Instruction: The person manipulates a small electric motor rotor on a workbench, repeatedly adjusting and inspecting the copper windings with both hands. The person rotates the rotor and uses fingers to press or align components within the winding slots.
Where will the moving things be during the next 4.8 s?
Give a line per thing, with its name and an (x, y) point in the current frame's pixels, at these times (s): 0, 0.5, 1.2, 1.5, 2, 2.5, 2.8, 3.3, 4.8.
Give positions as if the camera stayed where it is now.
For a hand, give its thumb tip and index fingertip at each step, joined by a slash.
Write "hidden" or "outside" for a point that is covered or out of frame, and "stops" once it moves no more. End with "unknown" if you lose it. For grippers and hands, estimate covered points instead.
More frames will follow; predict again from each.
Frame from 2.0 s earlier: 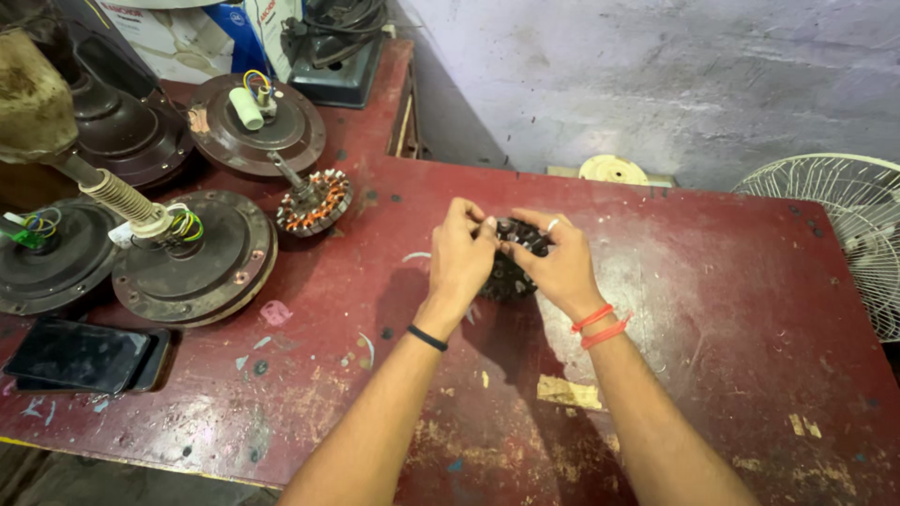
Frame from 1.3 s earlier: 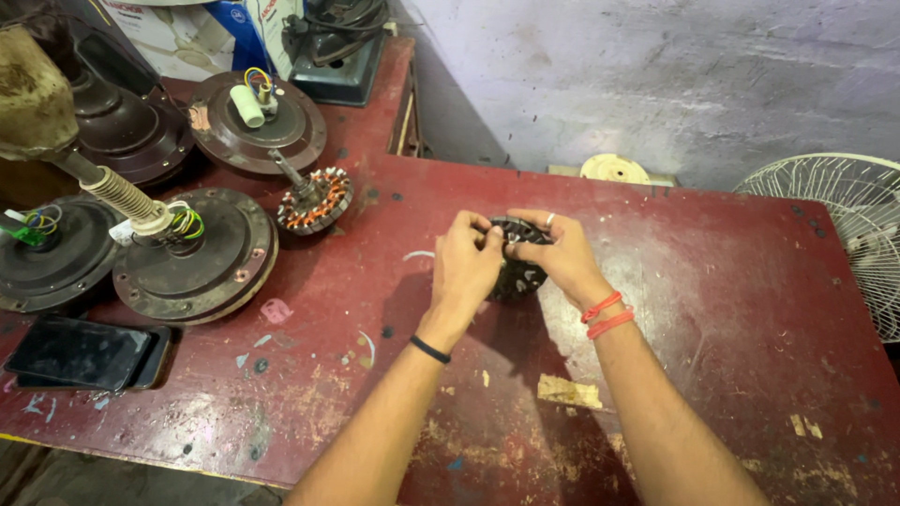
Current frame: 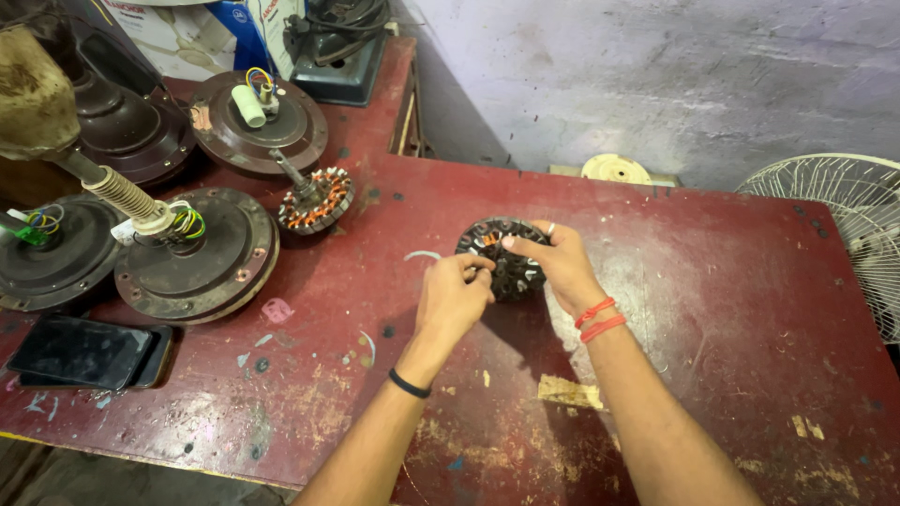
thin copper wire strand: hidden hidden (503, 278) (512, 316) hidden hidden hidden hidden (492, 262)
left hand: (484, 269)/(491, 266) (485, 290)/(492, 288) (512, 325)/(511, 325) (508, 380)/(502, 380) (515, 319)/(516, 328) (491, 240)/(494, 253) (487, 232)/(491, 247) (488, 228)/(495, 243) (488, 277)/(484, 289)
right hand: (509, 243)/(509, 237) (509, 245)/(507, 239) (508, 246)/(505, 237) (509, 247)/(518, 218) (504, 267)/(498, 253) (511, 243)/(522, 217) (510, 240)/(519, 223) (504, 244)/(506, 204) (505, 255)/(503, 228)

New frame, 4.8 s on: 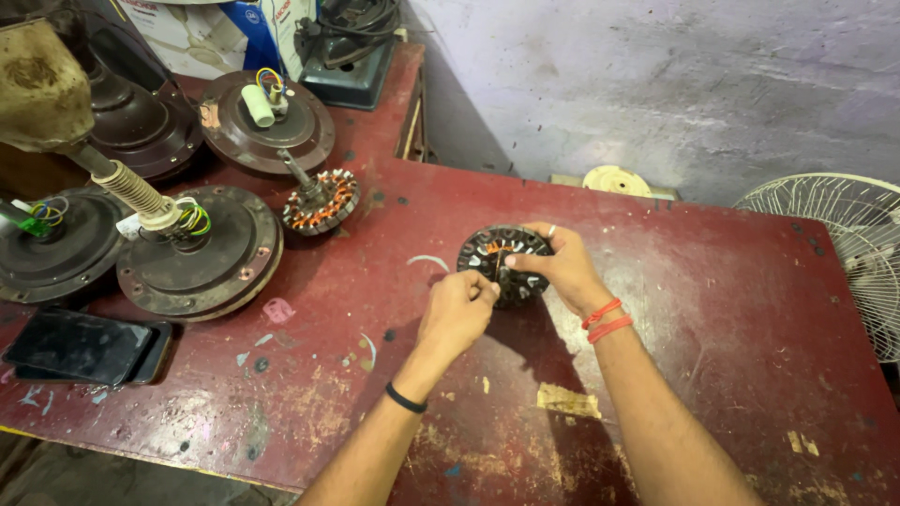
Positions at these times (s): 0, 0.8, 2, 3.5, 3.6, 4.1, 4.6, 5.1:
left hand: (494, 285)/(489, 297) (501, 326)/(492, 330) (505, 322)/(503, 327) (487, 243)/(494, 254) (486, 240)/(494, 250) (504, 236)/(510, 242) (492, 232)/(494, 247) (494, 233)/(500, 250)
right hand: (510, 263)/(509, 236) (511, 255)/(509, 251) (513, 248)/(510, 243) (524, 253)/(530, 242) (525, 251)/(529, 242) (530, 240)/(531, 231) (519, 251)/(524, 226) (517, 251)/(520, 224)

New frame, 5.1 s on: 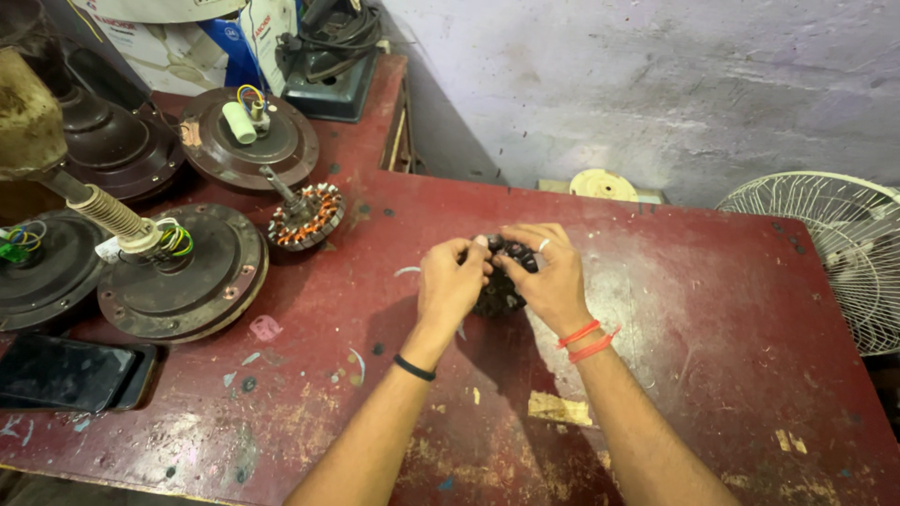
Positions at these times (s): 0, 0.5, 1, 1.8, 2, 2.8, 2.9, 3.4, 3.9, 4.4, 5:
left hand: (480, 241)/(487, 258) (476, 246)/(482, 264) (481, 245)/(486, 268) (487, 264)/(490, 286) (488, 272)/(491, 295) (481, 301)/(479, 320) (482, 306)/(478, 326) (491, 285)/(486, 312) (488, 310)/(494, 311) (507, 314)/(495, 324) (496, 357)/(493, 362)
right hand: (503, 259)/(506, 231) (497, 262)/(501, 231) (499, 263)/(494, 240) (501, 271)/(492, 254) (500, 266)/(491, 244) (495, 264)/(491, 252) (497, 261)/(493, 250) (494, 260)/(492, 257) (500, 258)/(498, 253) stops

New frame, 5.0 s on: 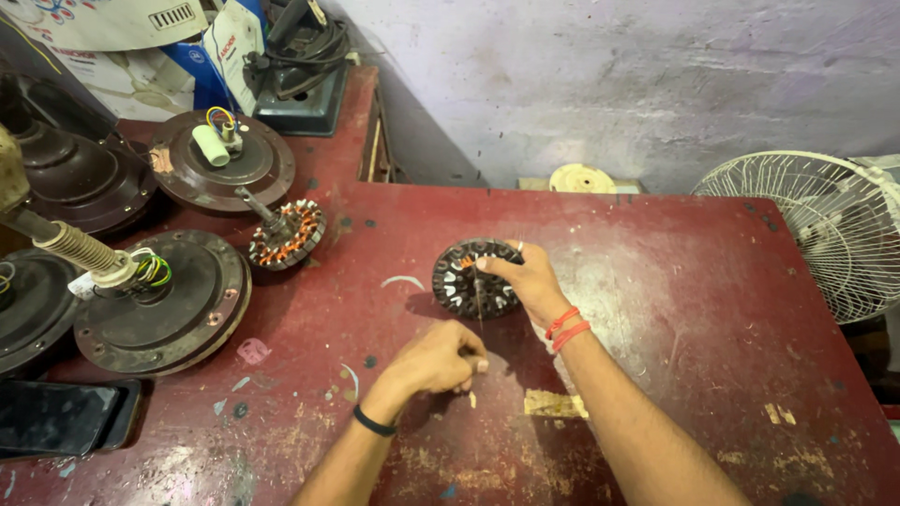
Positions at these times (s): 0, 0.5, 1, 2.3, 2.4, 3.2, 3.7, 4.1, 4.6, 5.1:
left hand: (485, 362)/(483, 367) (481, 264)/(479, 278) (486, 278)/(487, 279) (464, 262)/(461, 259) (461, 255)/(457, 256) (464, 250)/(459, 250) (467, 253)/(459, 254) (466, 253)/(460, 255) (468, 267)/(462, 266) (467, 284)/(460, 282)
right hand: (482, 264)/(478, 257) (485, 261)/(483, 260) (485, 262)/(485, 261) (486, 271)/(495, 240) (488, 270)/(492, 247) (487, 271)/(478, 234) (483, 266)/(474, 241) (487, 273)/(474, 260) (485, 269)/(475, 258) (488, 258)/(482, 248)

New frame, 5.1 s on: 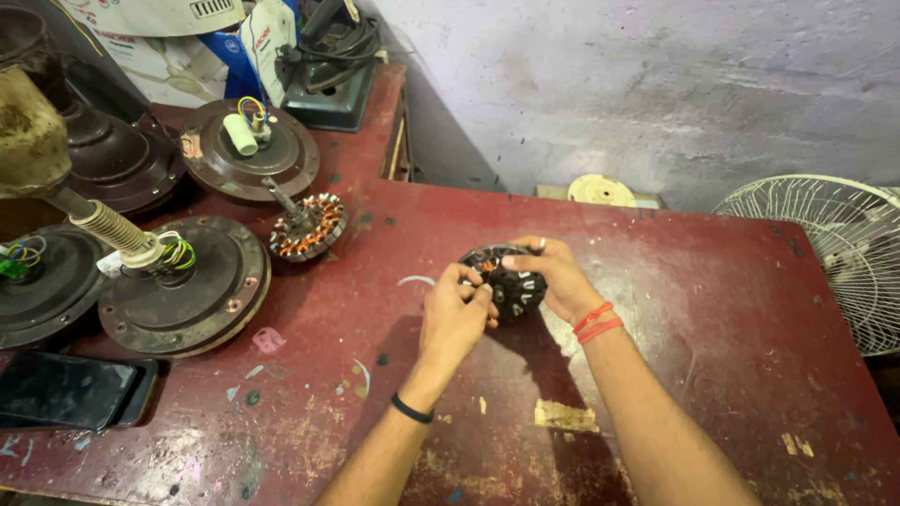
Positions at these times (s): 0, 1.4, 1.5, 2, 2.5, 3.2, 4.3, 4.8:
left hand: (486, 286)/(480, 284) (480, 317)/(490, 318) (478, 320)/(487, 321) (495, 292)/(491, 300) (504, 295)/(500, 301) (508, 346)/(512, 354) (480, 248)/(484, 266) (484, 253)/(484, 265)
right hand: (509, 262)/(503, 251) (498, 272)/(491, 264) (497, 273)/(491, 265) (501, 269)/(498, 262) (503, 269)/(501, 263) (498, 290)/(494, 274) (504, 273)/(505, 236) (499, 273)/(495, 241)

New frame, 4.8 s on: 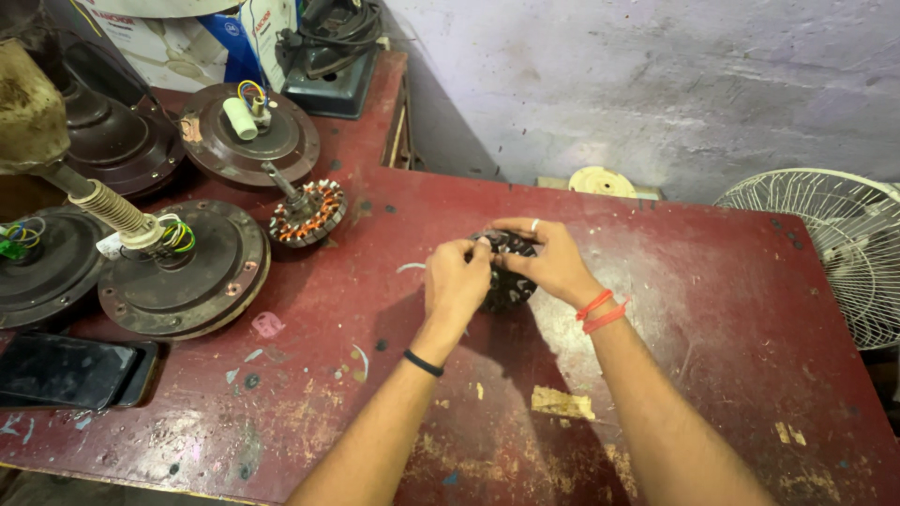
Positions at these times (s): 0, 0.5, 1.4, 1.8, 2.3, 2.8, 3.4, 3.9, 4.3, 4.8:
thin copper wire strand: hidden hidden (489, 268) (489, 275) hidden hidden hidden (494, 291) hidden hidden
left hand: (483, 239)/(483, 251) (488, 247)/(482, 263) (491, 276)/(489, 292) (492, 293)/(486, 298) (498, 310)/(497, 315) (505, 284)/(496, 304) (504, 287)/(495, 305) (505, 338)/(497, 347) (516, 367)/(514, 372) (485, 258)/(493, 280)
right hand: (498, 259)/(494, 227) (504, 266)/(487, 246) (499, 261)/(495, 253) (501, 264)/(495, 249) (499, 255)/(498, 250) (509, 252)/(504, 244) (506, 254)/(502, 247) (502, 256)/(505, 238) (495, 277)/(491, 264) (505, 259)/(511, 234)

